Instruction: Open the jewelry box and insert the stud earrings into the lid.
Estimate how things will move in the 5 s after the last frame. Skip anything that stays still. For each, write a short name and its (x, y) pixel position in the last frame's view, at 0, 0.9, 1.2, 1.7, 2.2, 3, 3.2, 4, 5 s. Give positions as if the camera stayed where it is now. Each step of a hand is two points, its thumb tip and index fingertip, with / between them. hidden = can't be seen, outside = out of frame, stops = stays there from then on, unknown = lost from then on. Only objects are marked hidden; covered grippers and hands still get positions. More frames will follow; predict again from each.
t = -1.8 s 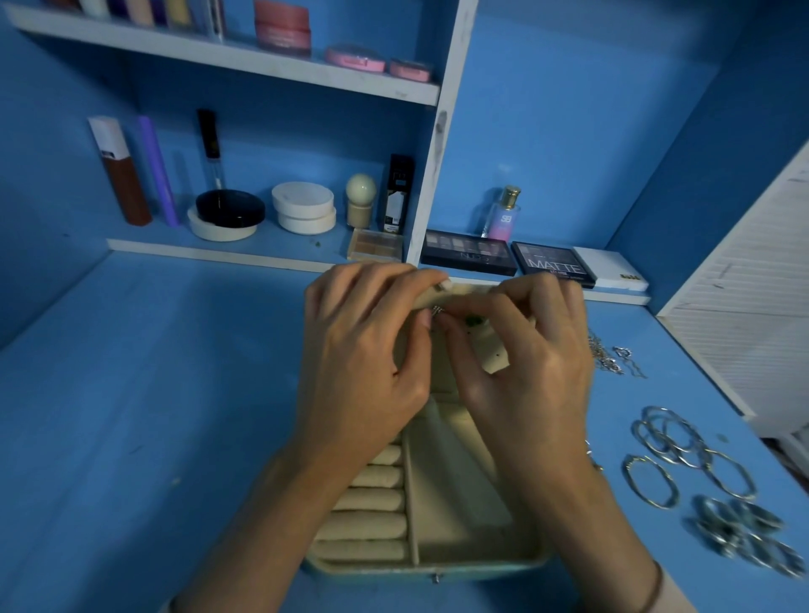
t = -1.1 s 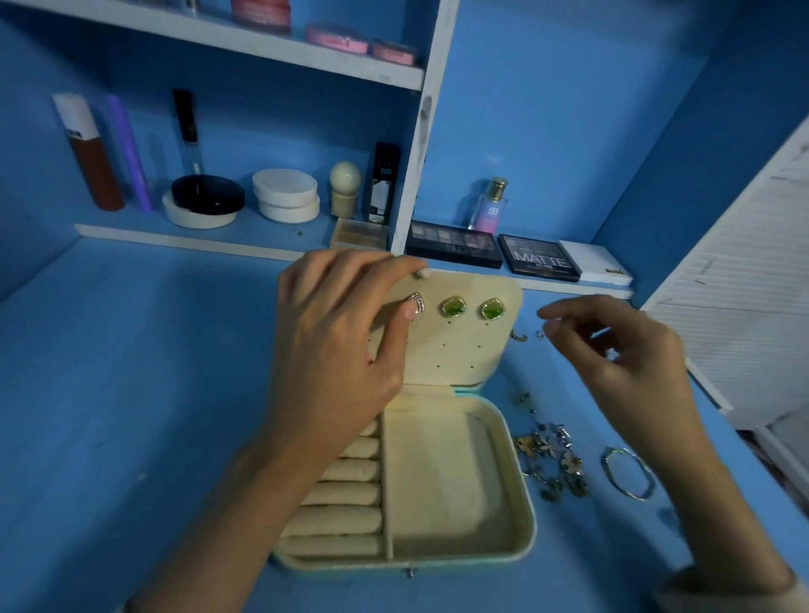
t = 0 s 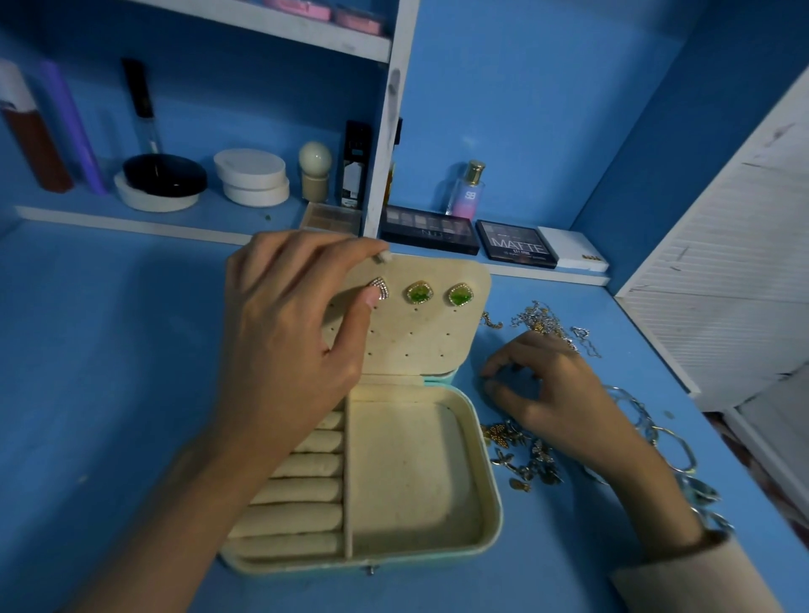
tiny earring back: hidden hidden hidden hidden hidden hidden (505, 376) (506, 373) (519, 358)
right hand: (489, 385)/(479, 380) (477, 379)/(469, 374) (522, 369)/(494, 367) (521, 369)/(487, 371) (533, 368)/(500, 368) (540, 370)/(506, 371) (519, 377)/(503, 376) (521, 376)/(505, 372) (520, 361)/(515, 363)

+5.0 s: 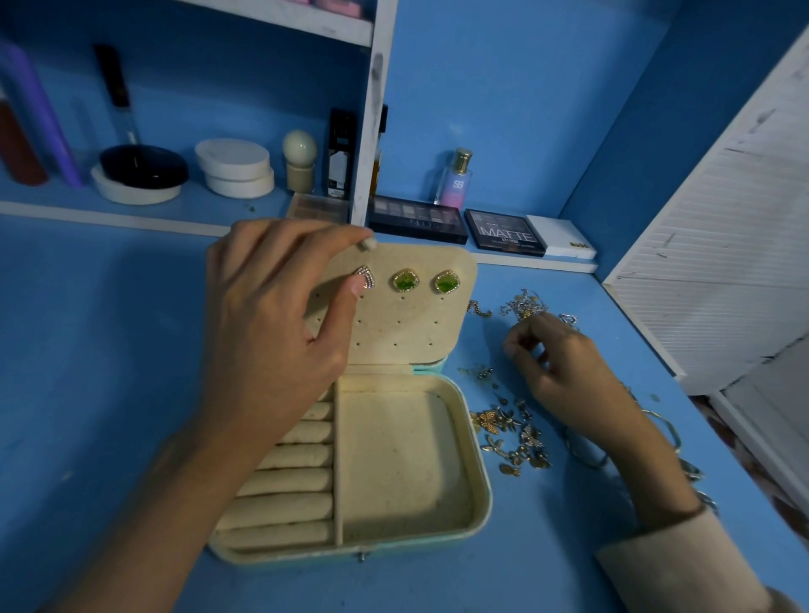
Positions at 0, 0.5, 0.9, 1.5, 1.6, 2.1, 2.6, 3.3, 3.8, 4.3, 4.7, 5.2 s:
cream perforated jewelry box lid panel: (370, 305) (368, 312) (371, 378) (373, 380) (372, 381) (375, 387) (376, 389) (363, 346) (365, 306) stops
silver triangular stud earring: (364, 278) (366, 291) hidden hidden hidden hidden hidden (377, 339) (367, 278) stops
tiny earring back: (508, 345) (508, 308) (386, 327) (368, 364) (366, 366) (378, 371) (378, 374) hidden hidden hidden hidden hidden
left hand: (357, 271)/(353, 229) (359, 284)/(360, 244) (361, 360)/(352, 364) (349, 359)/(341, 373) (349, 359)/(342, 371) (352, 363)/(344, 373) (352, 363)/(345, 374) (364, 325)/(345, 321) (362, 272)/(320, 207) (322, 265)/(309, 231) stops
right hand: (509, 348)/(505, 350) (510, 303)/(503, 308) (383, 327)/(382, 333) (369, 358)/(367, 369) (369, 355)/(364, 370) (388, 368)/(371, 370) (385, 371)/(365, 382) (448, 253)/(422, 292) (500, 304)/(476, 292) (510, 390)/(497, 391) (541, 417)/(521, 420) (547, 418)/(528, 413)

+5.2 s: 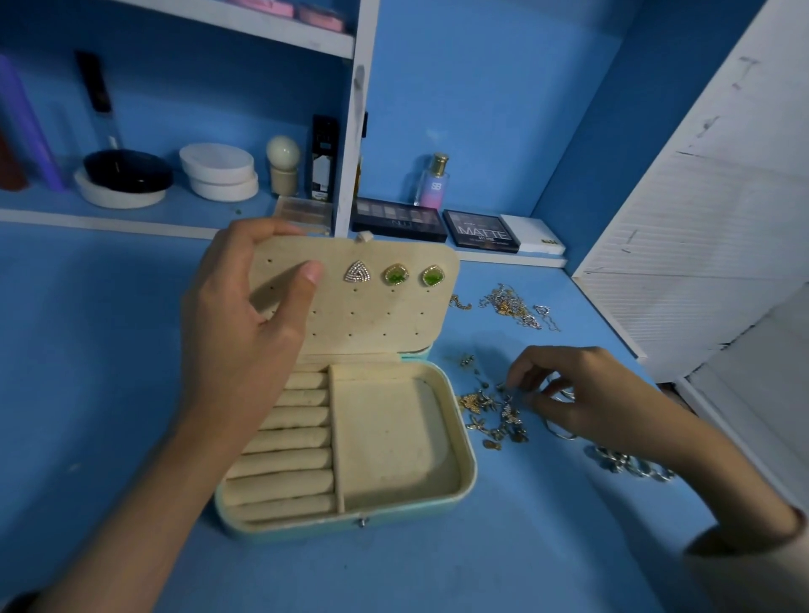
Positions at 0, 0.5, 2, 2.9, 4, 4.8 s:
silver triangular stud earring: hidden hidden (464, 402) (312, 277) (318, 264) (313, 267)
left hand: (314, 259)/(301, 231) (313, 259)/(298, 230) (315, 259)/(298, 231) (297, 262)/(303, 223) (311, 264)/(304, 224) (313, 267)/(309, 229)
right hand: (524, 398)/(506, 394) (521, 414)/(491, 411) (462, 406)/(456, 409) (328, 273)/(323, 278) (331, 271)/(329, 267) (500, 343)/(479, 339)

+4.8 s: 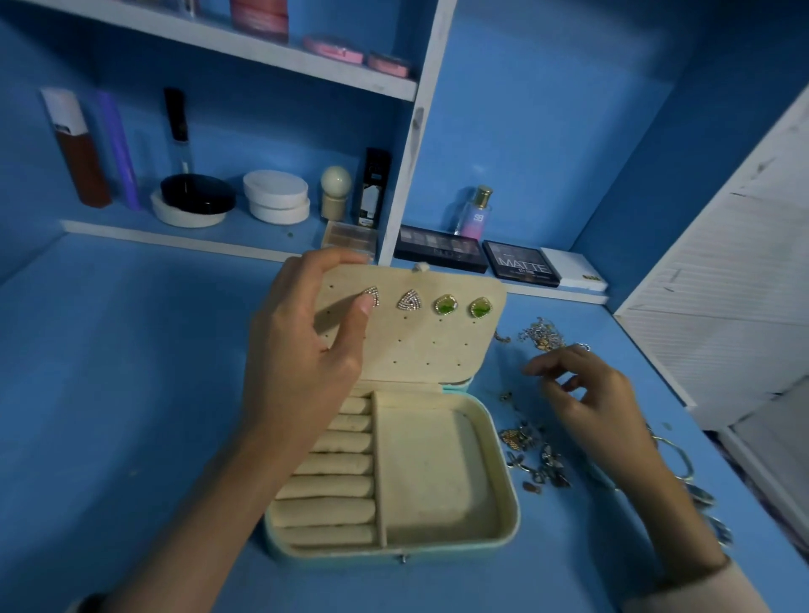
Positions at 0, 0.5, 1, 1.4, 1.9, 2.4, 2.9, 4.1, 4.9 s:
right hand: (542, 381)/(522, 376) (505, 395)/(491, 383) (505, 398)/(489, 391) (497, 397)/(493, 394) (491, 396)/(485, 397) (498, 394)/(485, 392) (492, 401)/(484, 400) (493, 391)/(492, 394) (522, 391)/(504, 382)

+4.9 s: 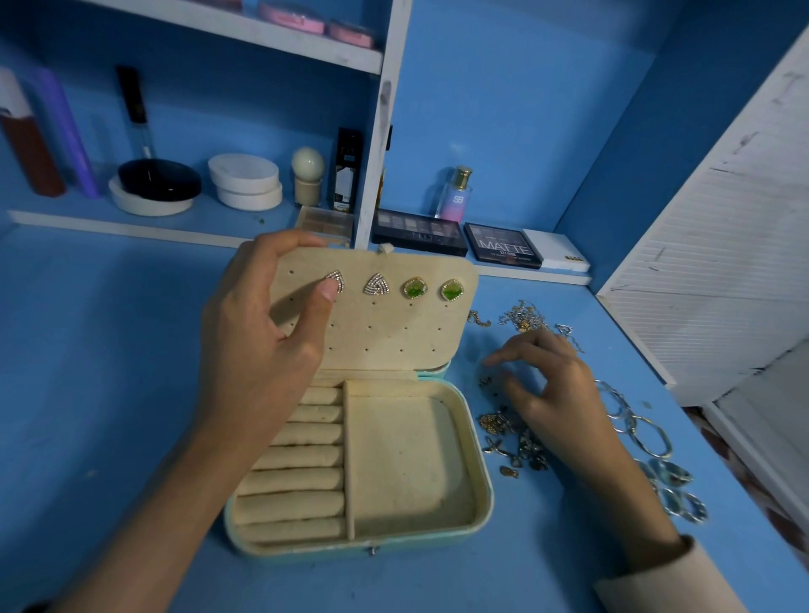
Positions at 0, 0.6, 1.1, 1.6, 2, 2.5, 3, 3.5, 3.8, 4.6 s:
cream perforated jewelry box lid panel: (372, 310) (373, 310) (372, 310) (372, 323) (382, 357) (377, 359) (377, 361) (378, 361) (379, 364) (374, 320)
silver triangular stud earring: (334, 282) (334, 282) (333, 282) (335, 300) (337, 360) (336, 364) (337, 366) (338, 368) (339, 369) (340, 295)
tiny earring back: hidden (492, 378) (497, 376) (506, 314) (362, 309) (345, 343) (337, 349) (347, 349) (346, 352) hidden
left hand: (335, 279)/(326, 242) (332, 279)/(326, 243) (334, 277)/(326, 242) (334, 297)/(314, 262) (323, 355)/(301, 335) (323, 354)/(304, 345) (326, 355)/(306, 344) (328, 356)/(311, 344) (329, 358)/(312, 346) (342, 292)/(315, 270)
right hand: (500, 375)/(482, 366) (512, 380)/(492, 379) (499, 377)/(495, 380) (509, 301)/(506, 310) (365, 300)/(356, 304) (346, 337)/(338, 351) (340, 345)/(335, 359) (355, 350)/(339, 352) (362, 350)/(347, 364) (489, 248)/(479, 245)

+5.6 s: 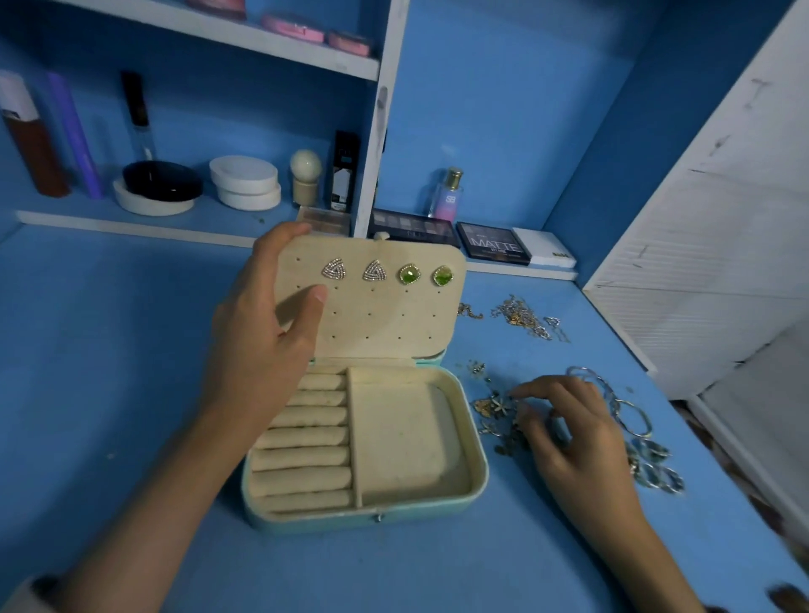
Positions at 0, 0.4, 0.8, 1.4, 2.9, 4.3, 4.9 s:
starfish stud earring: (501, 409) (501, 409) (504, 411) (501, 387) (298, 267) (296, 257) (297, 258)
left hand: (322, 289)/(312, 230) (321, 290)/(312, 228) (320, 288)/(313, 226) (315, 290)/(314, 233) (283, 293)/(315, 222) (299, 260)/(308, 241) (300, 262)/(308, 242)
right hand: (521, 405)/(507, 397) (523, 412)/(504, 397) (511, 410)/(509, 409) (510, 381)/(510, 383) (316, 267)/(318, 272) (505, 351)/(496, 352) (516, 376)/(486, 374)

